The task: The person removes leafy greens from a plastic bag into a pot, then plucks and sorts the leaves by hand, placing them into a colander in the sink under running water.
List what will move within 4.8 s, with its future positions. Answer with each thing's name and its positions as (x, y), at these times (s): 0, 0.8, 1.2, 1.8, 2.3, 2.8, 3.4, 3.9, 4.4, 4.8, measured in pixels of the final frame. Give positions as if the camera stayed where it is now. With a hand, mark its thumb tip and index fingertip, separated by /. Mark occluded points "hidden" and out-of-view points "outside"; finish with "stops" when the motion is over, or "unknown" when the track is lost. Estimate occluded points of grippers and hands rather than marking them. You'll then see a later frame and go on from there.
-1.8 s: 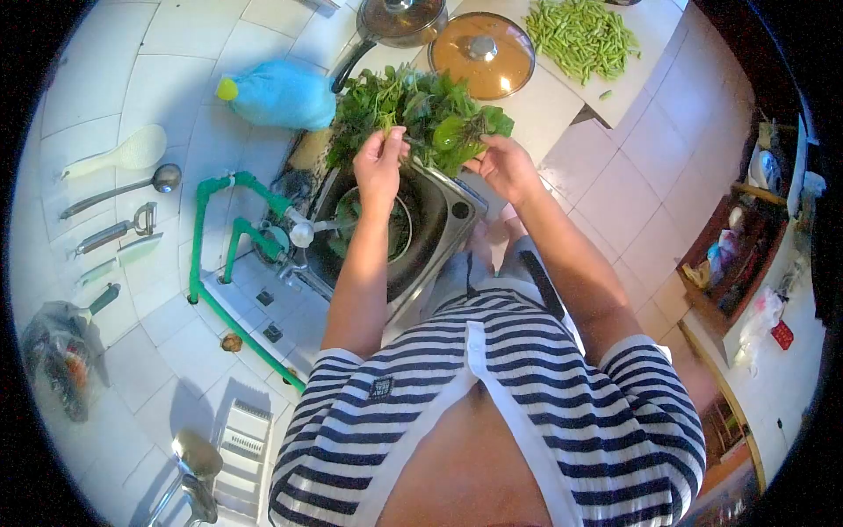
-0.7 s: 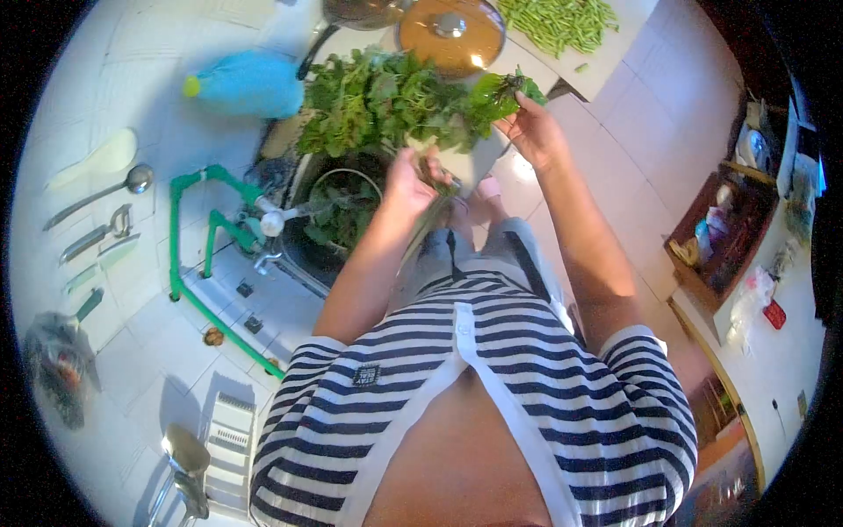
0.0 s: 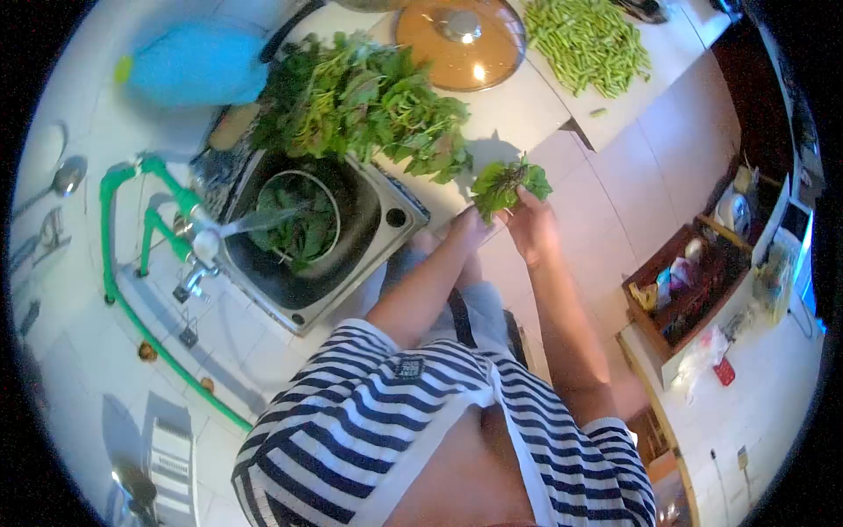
leafy sprig with purple center: (508, 184) (321, 196) (323, 203) (326, 206) (441, 195) (431, 196) hidden hidden hidden hidden
left hand: (477, 201)/(485, 198) (306, 199)/(309, 173) (309, 202)/(308, 187) (293, 204)/(303, 194) (369, 226)/(359, 205) (366, 229)/(360, 208) (347, 69)/(340, 66) (276, 86)/(279, 73) (305, 115)/(310, 90) (309, 134)/(330, 109)
right hand: (524, 187)/(514, 175) (428, 142)/(412, 128) (396, 149)/(419, 113) (366, 194)/(345, 183) (482, 183)/(465, 182) (453, 179)/(444, 188) (457, 103)/(454, 93) (400, 92)/(399, 96) (352, 168)/(336, 144) (365, 85)/(381, 68)

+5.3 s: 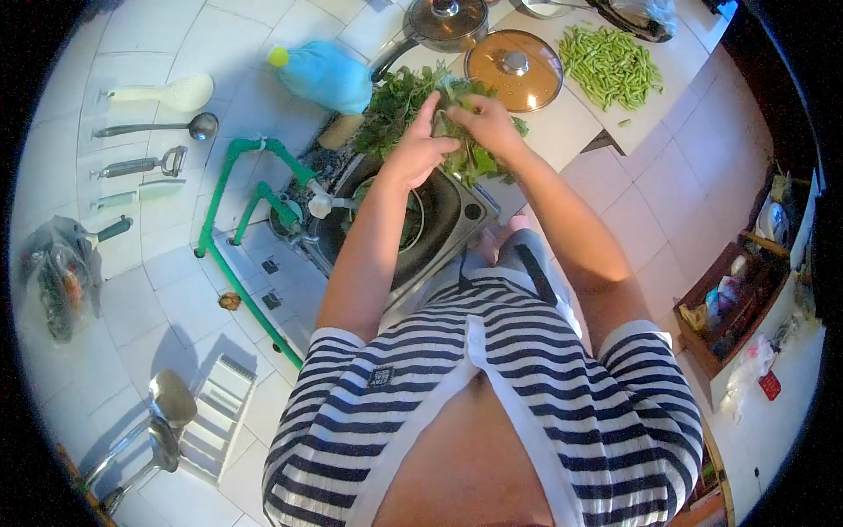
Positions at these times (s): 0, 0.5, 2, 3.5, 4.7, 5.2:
pile of leafy greens: (435, 121) (428, 115) (453, 122) (486, 116) (490, 110) (490, 110)
left hand: (451, 136)/(439, 102) (442, 134)/(446, 126) (471, 134)/(460, 113) (461, 111)/(455, 108) (481, 147)/(481, 146) (441, 89)/(433, 79)
right hand: (450, 112)/(455, 111) (477, 105)/(470, 104) (523, 138)/(528, 148) (538, 137)/(575, 128) (498, 153)/(495, 146) (573, 184)/(568, 185)

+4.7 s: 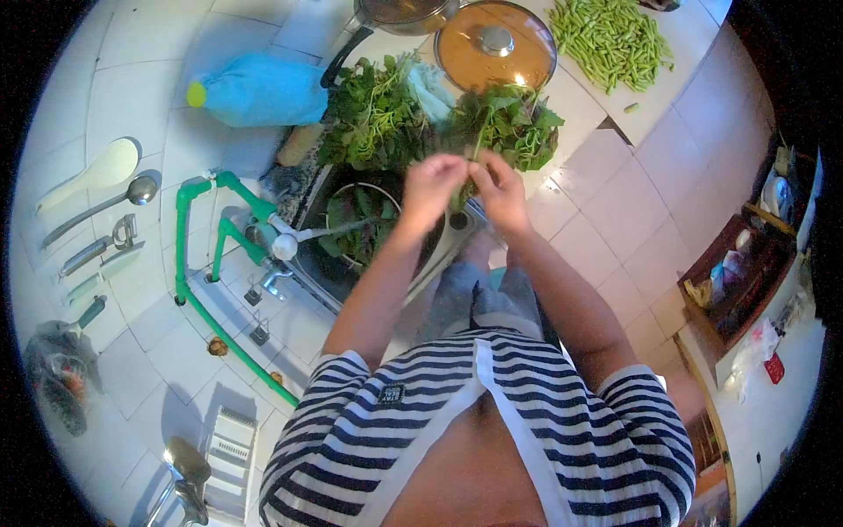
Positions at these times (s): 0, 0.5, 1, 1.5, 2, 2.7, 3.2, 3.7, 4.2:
pile of leafy greens: (454, 121) (454, 121) (454, 121) (454, 121) (451, 133) (502, 128) (495, 129) (498, 123) (510, 125)
left hand: (459, 161)/(460, 158) (407, 84)/(396, 72) (446, 122)/(449, 123) (394, 115)/(368, 93) (397, 122)/(394, 105) (474, 136)/(457, 118) (438, 118)/(443, 111) (492, 130)/(487, 112) (475, 118)/(467, 102)
right hand: (482, 167)/(477, 156) (573, 179)/(566, 179) (534, 145)/(525, 136) (573, 178)/(558, 181) (534, 168)/(528, 157) (548, 130)/(549, 107) (564, 132)/(570, 114) (521, 133)/(520, 118) (586, 137)/(585, 134)

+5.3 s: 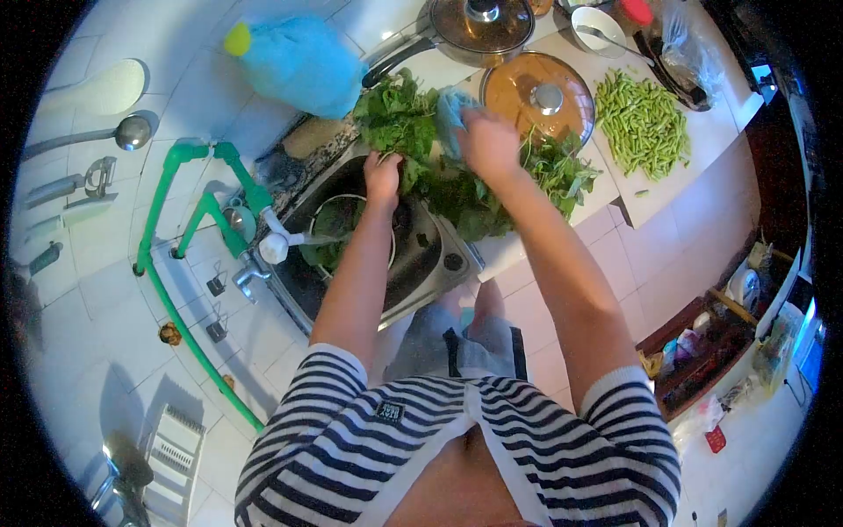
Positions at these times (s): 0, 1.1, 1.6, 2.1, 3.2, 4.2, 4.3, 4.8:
light blue cloth: (454, 119) (523, 72) stops
pile of leafy greens: (501, 184) (506, 182) (501, 177) (494, 176) (518, 180) (536, 185) stops
small green leaf: hidden hidden hidden hidden hidden (474, 141) (476, 141) (577, 254)
left hand: (397, 155)/(382, 148) (448, 158)/(454, 149) (421, 105)/(413, 95) (423, 108)/(432, 108) (420, 116)/(441, 107) (462, 122)/(459, 115) (461, 124)/(461, 124) (396, 162)/(387, 151)
right hand: (467, 128)/(471, 114) (485, 169)/(490, 150) (538, 188)/(543, 180) (541, 197)/(546, 183) (484, 142)/(481, 140) (488, 143)/(489, 140) (492, 150)/(493, 144) (585, 255)/(586, 252)

